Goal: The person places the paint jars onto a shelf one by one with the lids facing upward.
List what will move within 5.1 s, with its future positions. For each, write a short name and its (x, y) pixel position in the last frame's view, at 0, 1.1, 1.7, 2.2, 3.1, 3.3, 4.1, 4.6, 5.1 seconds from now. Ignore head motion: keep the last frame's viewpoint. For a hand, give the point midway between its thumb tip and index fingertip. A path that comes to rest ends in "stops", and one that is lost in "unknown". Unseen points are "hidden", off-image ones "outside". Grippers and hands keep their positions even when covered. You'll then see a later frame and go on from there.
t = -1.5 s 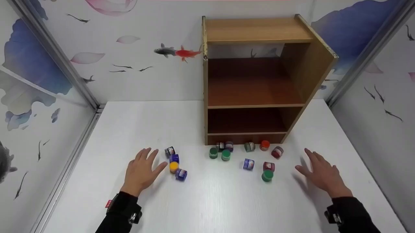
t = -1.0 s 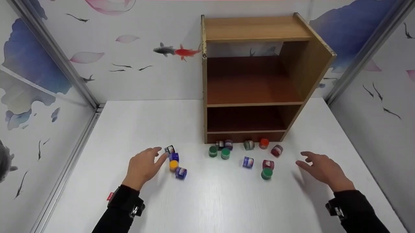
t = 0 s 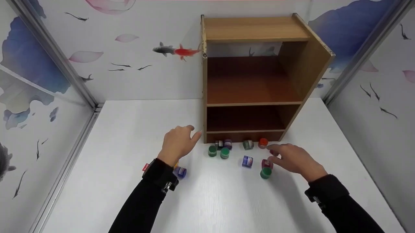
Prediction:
left hand: (200, 132) (211, 121) (209, 122) stops
right hand: (270, 155) (254, 160) (251, 158) (251, 157) (250, 156) (249, 158) stops

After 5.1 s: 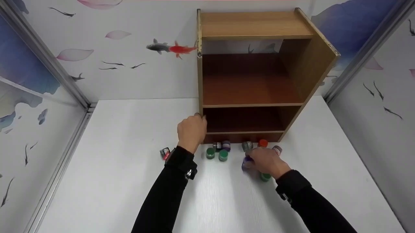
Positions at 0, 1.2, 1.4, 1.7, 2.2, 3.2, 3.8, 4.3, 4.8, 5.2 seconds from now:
paint jar with bright blue lid: (247, 163) (247, 142) (246, 134) (243, 122) (229, 100) (212, 92) stops
right hand: (250, 164) (248, 143) (248, 134) (244, 122) (230, 100) (213, 91) (211, 90) (226, 88) (238, 98) (242, 113)

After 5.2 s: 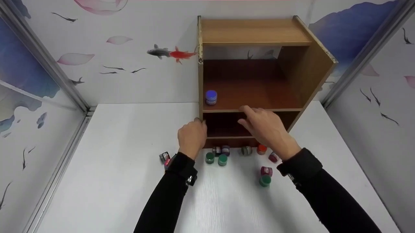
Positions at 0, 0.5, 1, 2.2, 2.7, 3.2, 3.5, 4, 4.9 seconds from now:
right hand: (242, 118) (243, 144) (242, 153) (232, 150) (230, 151) (234, 152) (236, 153) (235, 155) (232, 153)

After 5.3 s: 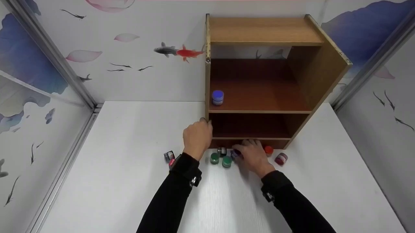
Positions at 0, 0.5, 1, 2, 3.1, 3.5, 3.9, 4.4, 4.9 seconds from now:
paint jar with purple lid: (235, 154) (237, 154) (240, 149) (245, 124) (237, 98) (233, 98) stops
right hand: (237, 153) (239, 152) (241, 149) (246, 125) (239, 97) (235, 95) (234, 95) (234, 96) (235, 93)

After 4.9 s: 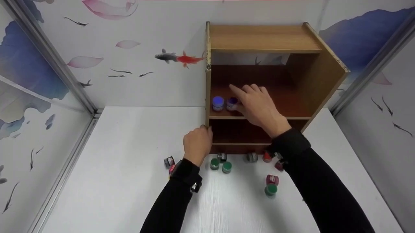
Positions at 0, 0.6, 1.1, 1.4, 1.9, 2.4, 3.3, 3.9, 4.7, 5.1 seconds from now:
left hand: (211, 132) (211, 131) (211, 128) (210, 133) (205, 149) (183, 153) (172, 168) (176, 171) stops
right hand: (235, 99) (251, 105) (251, 133) (257, 147) (283, 156) (304, 144) (297, 136) stops

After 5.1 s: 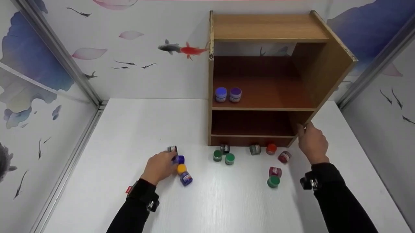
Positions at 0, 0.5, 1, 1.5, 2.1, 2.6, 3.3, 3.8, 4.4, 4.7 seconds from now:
paint jar with dark blue lid: (179, 160) (184, 158) (186, 157) (187, 157) (193, 153) (200, 148) (221, 144) (242, 130) (256, 100) (256, 94)
left hand: (181, 160) (188, 157) (192, 156) (192, 157) (197, 152) (205, 148) (226, 144) (246, 130) (259, 100) (258, 95)

